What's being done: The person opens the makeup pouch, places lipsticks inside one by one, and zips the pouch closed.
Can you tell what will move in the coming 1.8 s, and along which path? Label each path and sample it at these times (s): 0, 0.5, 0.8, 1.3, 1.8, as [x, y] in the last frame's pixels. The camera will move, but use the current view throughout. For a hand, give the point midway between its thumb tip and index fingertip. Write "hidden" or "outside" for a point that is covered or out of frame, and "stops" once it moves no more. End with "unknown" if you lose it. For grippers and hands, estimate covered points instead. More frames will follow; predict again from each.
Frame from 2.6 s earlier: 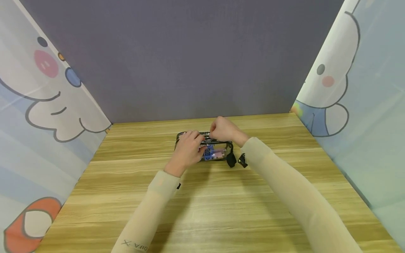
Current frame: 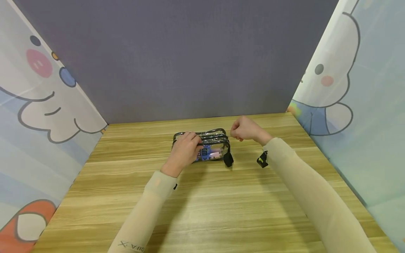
right hand: [234, 136] [235, 140] [234, 142] [234, 145] [236, 146]

